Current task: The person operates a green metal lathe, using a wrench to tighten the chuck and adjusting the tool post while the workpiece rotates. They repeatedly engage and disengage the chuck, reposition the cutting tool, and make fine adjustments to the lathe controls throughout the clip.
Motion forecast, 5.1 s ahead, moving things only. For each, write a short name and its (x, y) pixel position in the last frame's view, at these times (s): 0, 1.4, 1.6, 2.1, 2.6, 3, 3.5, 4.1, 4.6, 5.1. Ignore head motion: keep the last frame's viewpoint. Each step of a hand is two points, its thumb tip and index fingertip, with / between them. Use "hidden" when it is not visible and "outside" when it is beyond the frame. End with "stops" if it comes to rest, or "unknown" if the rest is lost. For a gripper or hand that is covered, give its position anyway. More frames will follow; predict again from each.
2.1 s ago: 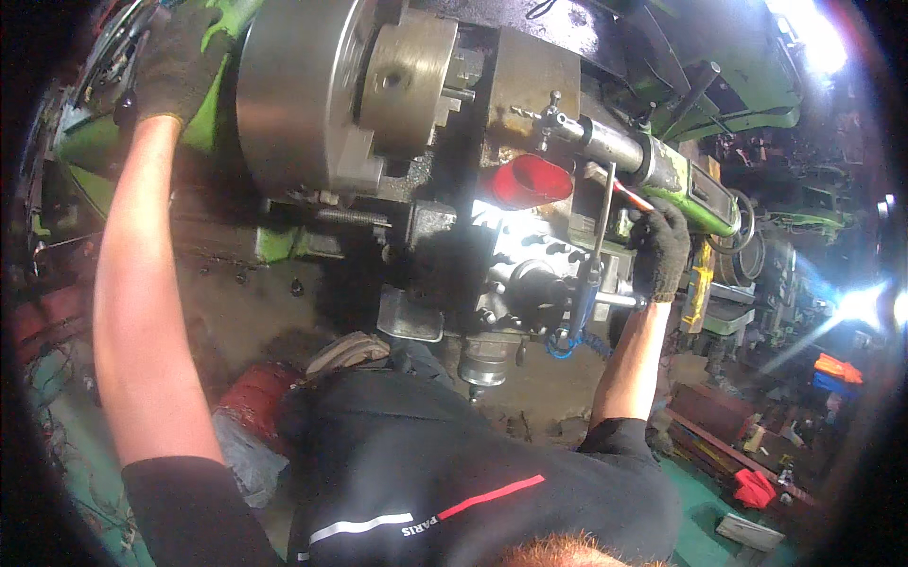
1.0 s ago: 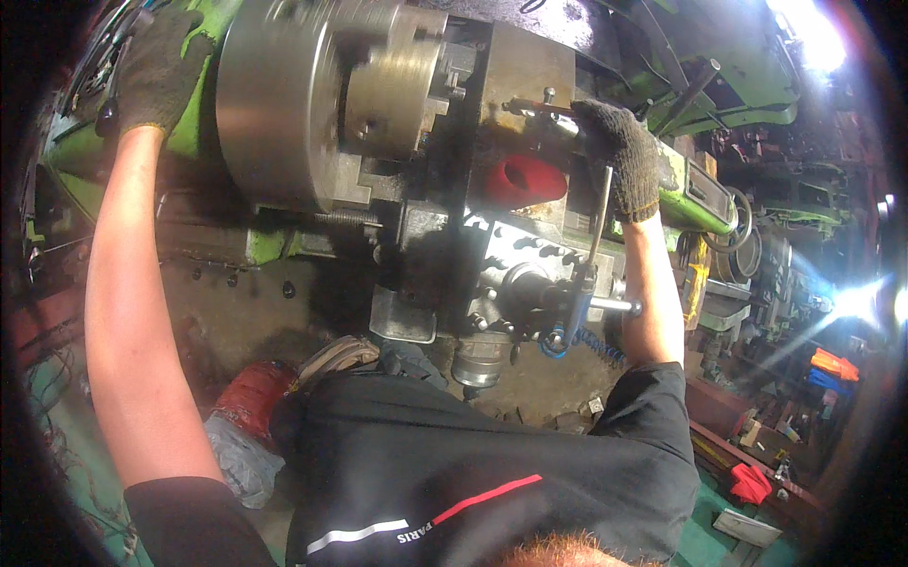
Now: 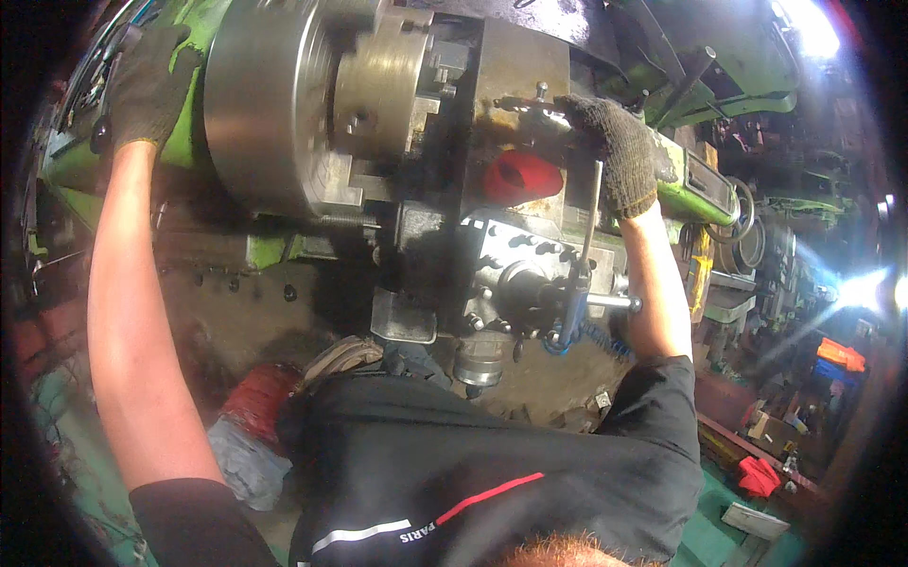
small red-handled brush: (533, 103) hidden hidden (594, 196) (544, 105) (541, 103) (517, 87) (483, 91) (483, 90) (483, 82)
left hand: (185, 47)/(178, 29) (167, 67)/(147, 50) (131, 91)/(135, 61) (179, 56)/(177, 37) stops
right hand: (568, 131)/(563, 101) (552, 204)/(549, 191) (550, 204)/(549, 189) (635, 201)/(627, 192) (579, 128)/(579, 100) (558, 130)/(565, 100) (556, 102)/(549, 78) (501, 109)/(503, 92) (507, 97)/(504, 84) (508, 105)/(496, 90)

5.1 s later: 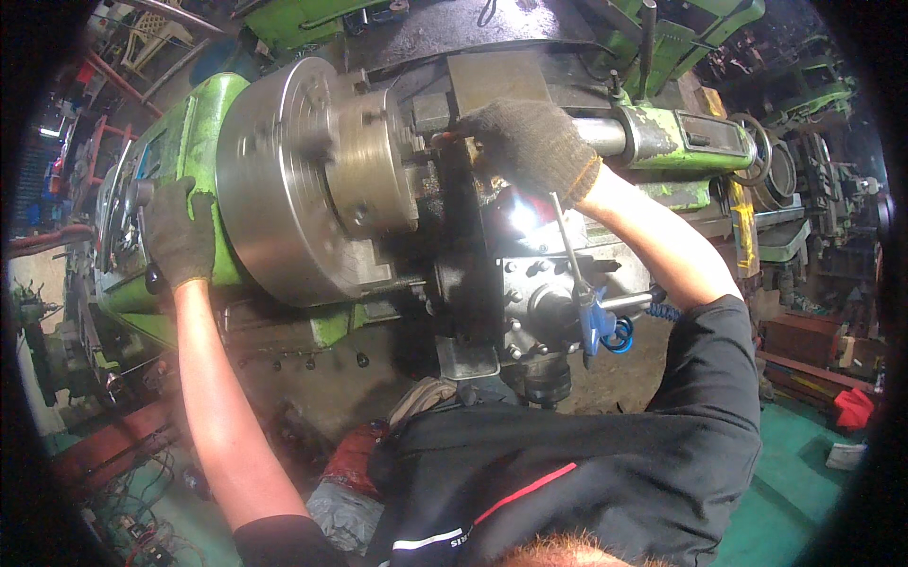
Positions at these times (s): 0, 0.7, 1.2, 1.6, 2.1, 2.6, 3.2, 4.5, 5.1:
small red-handled brush: (454, 135) (460, 143) (485, 97) (552, 98) (531, 100) (511, 102) (508, 113) hidden (537, 104)
right hand: (483, 148)/(469, 137) (485, 156)/(482, 129) (525, 90)/(510, 79) (567, 89)/(558, 89) (507, 96)/(503, 100) (516, 94)/(517, 91) (519, 94)/(518, 99) (541, 109)/(533, 108) (536, 94)/(533, 93)

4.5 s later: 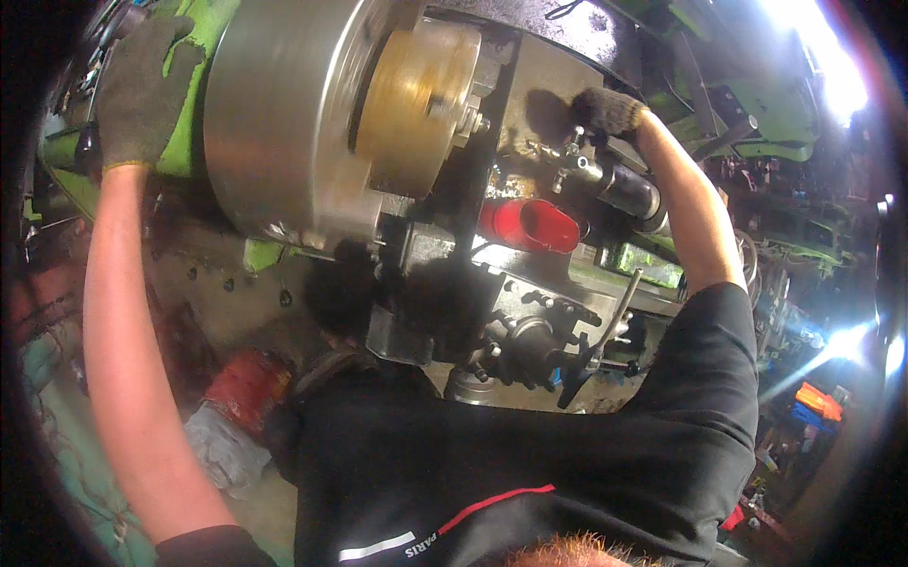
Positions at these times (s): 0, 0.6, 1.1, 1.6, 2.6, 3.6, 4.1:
small red-handled brush: hidden (579, 122) (578, 121) (575, 120) (585, 151) hidden hidden
left hand: (182, 47)/(178, 25) (179, 49)/(176, 28) (183, 46)/(180, 28) (185, 48)/(181, 32) (190, 45)/(188, 26) (283, 359)/(279, 352) (453, 264)/(454, 218)
right hand: (579, 128)/(571, 123) (585, 113)/(581, 110) (550, 105)/(545, 105) (599, 129)/(598, 110) (607, 170)/(612, 146) (569, 402)/(565, 400) (526, 426)/(521, 423)

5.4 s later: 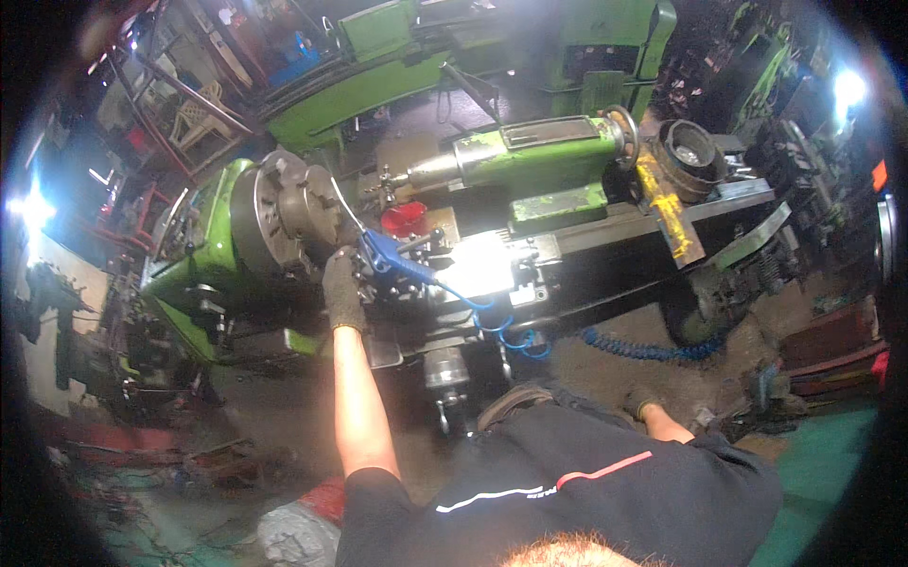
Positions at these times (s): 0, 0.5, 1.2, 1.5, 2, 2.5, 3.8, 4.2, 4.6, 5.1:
green lathe tailstock: (539, 156) (539, 156) (539, 156) (539, 156) (539, 156) (524, 147) (519, 156) (527, 154) (517, 153) (511, 153)
metal tailstock handwheel: (621, 137) (621, 137) (604, 149) (611, 136) (612, 138) (594, 119) (601, 130) (602, 123) (594, 125) (593, 124)
left hand: (341, 252)/(348, 247) (345, 259)/(342, 262) (331, 294)/(329, 302) (333, 296)/(331, 305) (341, 291)/(337, 299) (354, 274)/(350, 278) (369, 263)/(353, 258) stops
right hand: (622, 399)/(626, 392) (652, 269)/(667, 243) (607, 122)/(607, 113) (614, 158)/(616, 150) (636, 159)/(641, 157) (593, 113)/(595, 112) (622, 117)/(614, 126) (623, 119)/(617, 128) (623, 123)/(612, 132) (617, 123)/(610, 132)

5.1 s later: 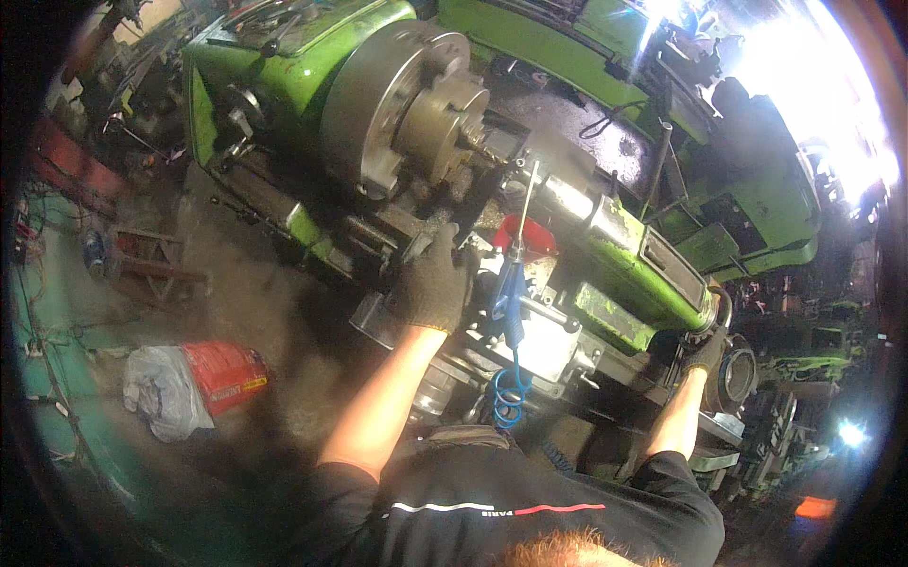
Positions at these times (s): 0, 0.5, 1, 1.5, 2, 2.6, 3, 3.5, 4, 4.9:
small red-handled brush: hidden hidden hidden hidden hidden hidden hidden (559, 208) (547, 212) (529, 217)
left hand: (465, 251)/(452, 225) (452, 244)/(440, 227) (367, 397)/(338, 388) (385, 483)/(370, 482) (380, 451)/(368, 445) (366, 467)/(358, 462) (369, 424)/(361, 417) (342, 431)/(335, 424) (328, 400)/(323, 393) (334, 390)/(330, 385)
right hand: (721, 321)/(710, 320) (727, 328)/(715, 317) (709, 332)/(706, 326) (675, 308)/(679, 301) (691, 372)/(684, 375) (568, 466)/(573, 462) (595, 428)/(599, 423) (555, 246)/(572, 222) (565, 244)/(574, 243) (563, 239)/(566, 246)

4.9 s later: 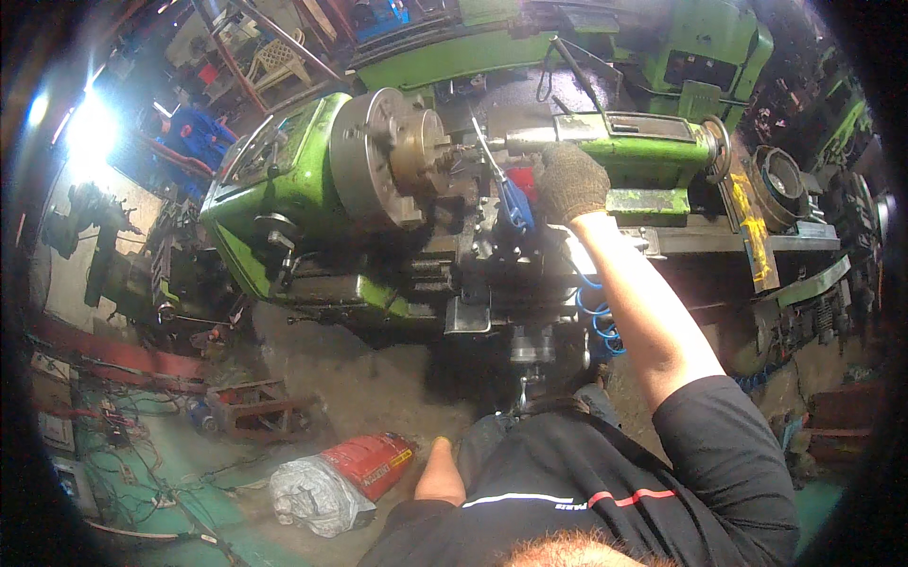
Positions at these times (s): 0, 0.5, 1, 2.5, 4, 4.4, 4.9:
left hand: (468, 413)/(463, 412) (466, 415)/(461, 416) (467, 411)/(463, 412) (476, 408)/(471, 410) (406, 373)/(409, 360) (411, 332)/(398, 323) (439, 320)/(434, 323)
right hand: (539, 158)/(549, 163) (541, 158)/(552, 162) (539, 159)/(549, 160) (534, 163)/(542, 165) (681, 327)/(688, 330) (671, 428)/(673, 429) (697, 246)/(702, 238)

